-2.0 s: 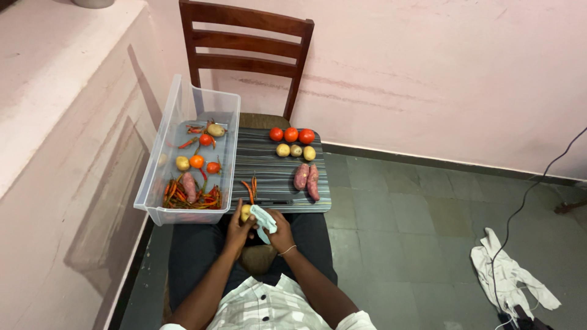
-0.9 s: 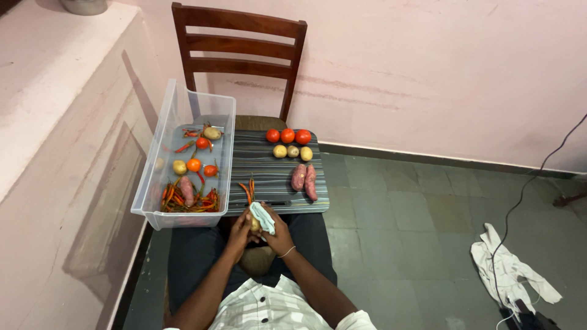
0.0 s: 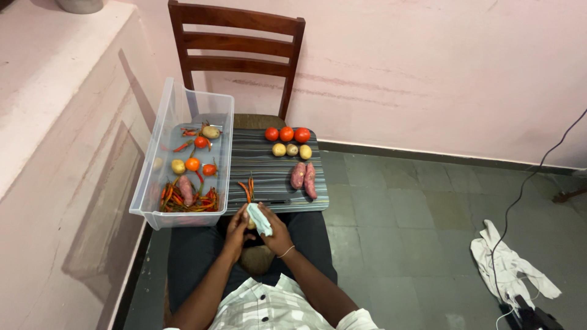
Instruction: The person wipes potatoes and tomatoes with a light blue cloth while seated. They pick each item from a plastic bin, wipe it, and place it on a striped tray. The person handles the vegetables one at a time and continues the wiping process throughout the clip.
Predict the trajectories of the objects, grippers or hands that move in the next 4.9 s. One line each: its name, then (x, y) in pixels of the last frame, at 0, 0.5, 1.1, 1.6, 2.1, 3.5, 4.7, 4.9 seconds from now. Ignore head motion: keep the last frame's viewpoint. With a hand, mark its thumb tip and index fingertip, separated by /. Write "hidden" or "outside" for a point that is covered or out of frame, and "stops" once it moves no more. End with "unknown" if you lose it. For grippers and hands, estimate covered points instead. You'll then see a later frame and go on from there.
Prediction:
yellow potato: (250, 221) (254, 222) (251, 222) (243, 210) (252, 219) (254, 220) (253, 220) (248, 216)

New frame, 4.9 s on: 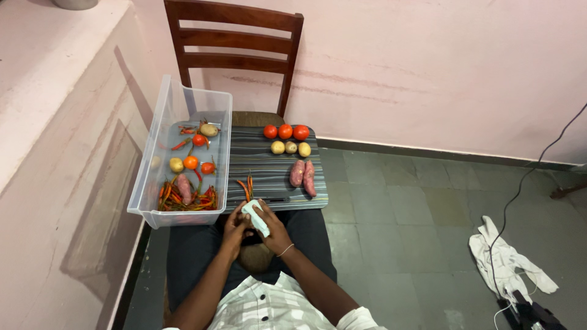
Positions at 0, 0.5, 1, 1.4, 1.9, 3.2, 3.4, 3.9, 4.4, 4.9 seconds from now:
light blue cloth: (256, 217) (255, 217) (254, 217) (265, 212) (258, 216) (259, 217) (261, 216) (261, 215) (268, 211) (262, 218)
right hand: (258, 230)/(253, 207) (247, 244)/(255, 204) (252, 239)/(255, 203) (253, 227)/(267, 197) (249, 233)/(255, 204) (255, 225)/(253, 208) (258, 222)/(258, 202) (258, 223)/(262, 201) (264, 217)/(270, 197) (261, 224)/(262, 204)

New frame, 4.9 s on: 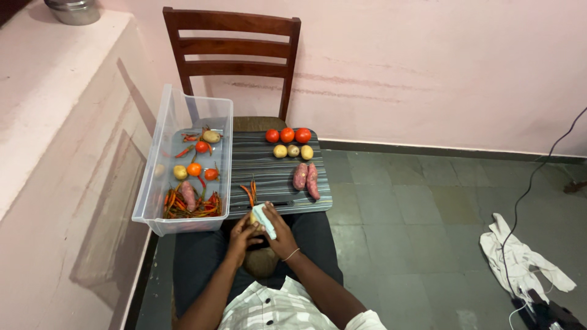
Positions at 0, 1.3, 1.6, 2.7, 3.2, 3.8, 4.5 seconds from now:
left hand: (255, 224)/(254, 212) (244, 220)/(249, 214) (251, 224)/(257, 216) (242, 222)/(240, 208) (243, 223)/(242, 209) (250, 226)/(252, 212) (247, 224)/(247, 211)
right hand: (263, 228)/(263, 207) (259, 233)/(258, 214) (265, 227)/(266, 208) (258, 238)/(255, 218) (260, 233)/(260, 213) (266, 226)/(268, 208) (263, 227)/(263, 210)

